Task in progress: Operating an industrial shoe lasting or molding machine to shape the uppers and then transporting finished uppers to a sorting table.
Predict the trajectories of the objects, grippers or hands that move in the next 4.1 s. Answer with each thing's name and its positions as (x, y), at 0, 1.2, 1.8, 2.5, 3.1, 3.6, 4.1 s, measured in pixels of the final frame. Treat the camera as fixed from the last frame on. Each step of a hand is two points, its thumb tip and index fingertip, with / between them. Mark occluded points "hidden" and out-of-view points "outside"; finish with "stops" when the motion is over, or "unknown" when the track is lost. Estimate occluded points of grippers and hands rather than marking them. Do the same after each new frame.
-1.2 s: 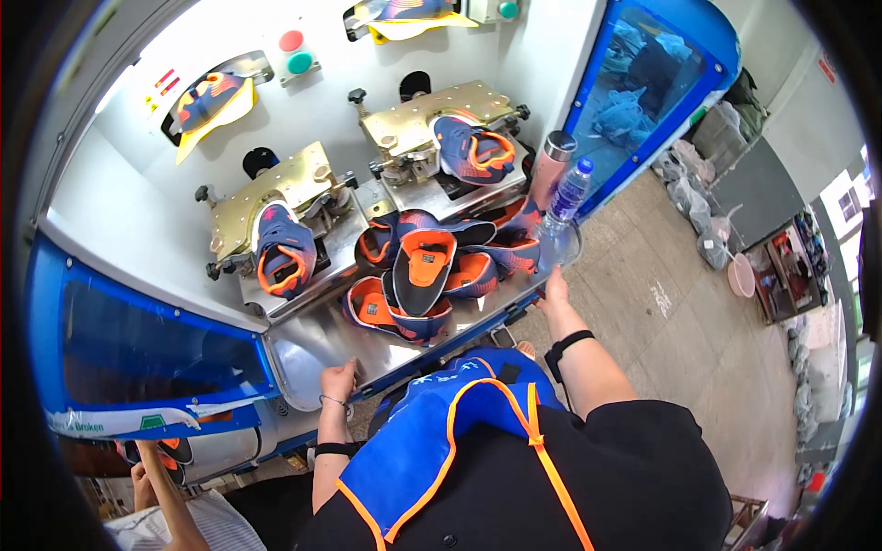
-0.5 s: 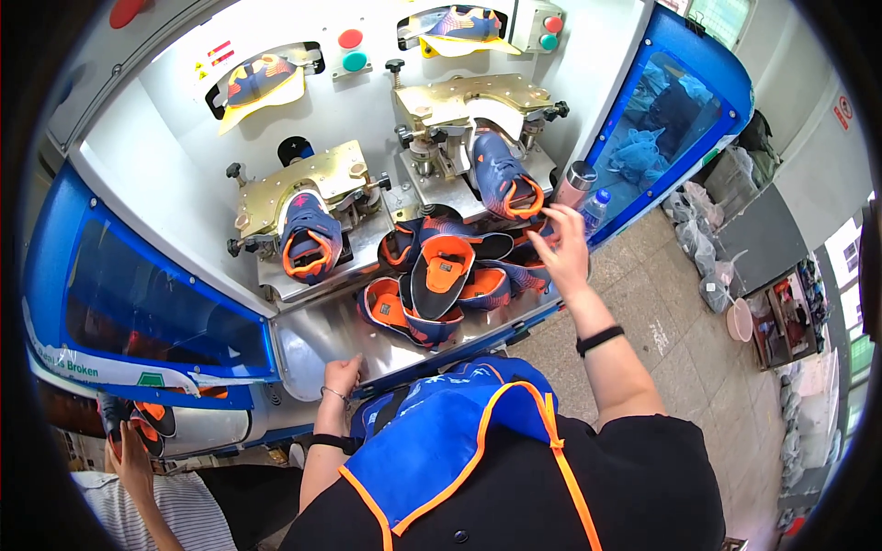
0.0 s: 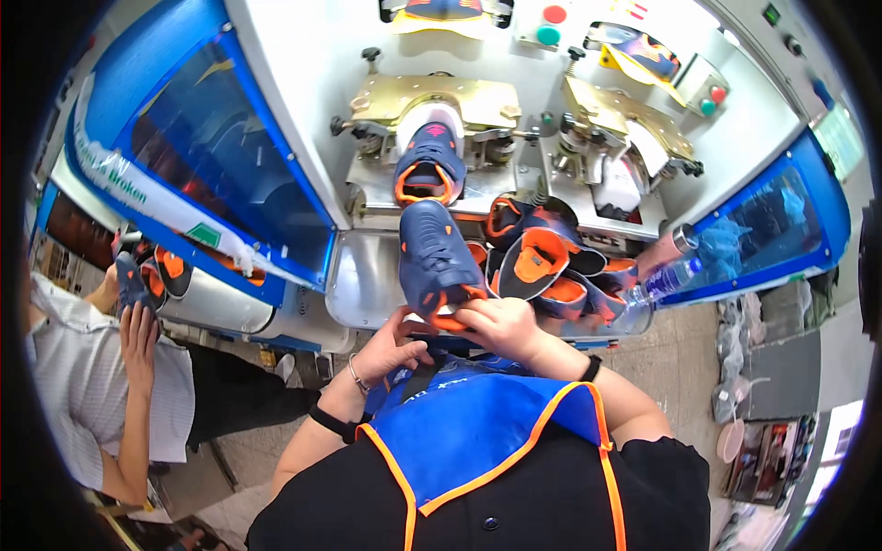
navy shoe upper with orange lining: (440, 264) (356, 276) (350, 282) stops
navy shoe upper with orange lining: (430, 164) (521, 213) (676, 334) (619, 288) stops
navy shoe upper with orange lining: (444, 7) (444, 7) (444, 7) (444, 7) (444, 7) (428, 32) (422, 163)
pile of navy and orange shoe uppers: (544, 264) (544, 264) (549, 269) (574, 258) (570, 235) (444, 228) (444, 228)
left hand: (425, 342)/(423, 310) (361, 313)/(335, 300) (591, 335)/(604, 311) (560, 332)/(576, 312) (531, 303)/(524, 290) (431, 264)/(438, 263) (404, 190)/(429, 187)
right hand: (464, 332)/(464, 316) (511, 286)/(526, 275) (662, 366)/(668, 371) (616, 330)/(628, 320) (532, 61)/(531, 61) (433, 62)/(444, 54) (417, 207)/(422, 168)

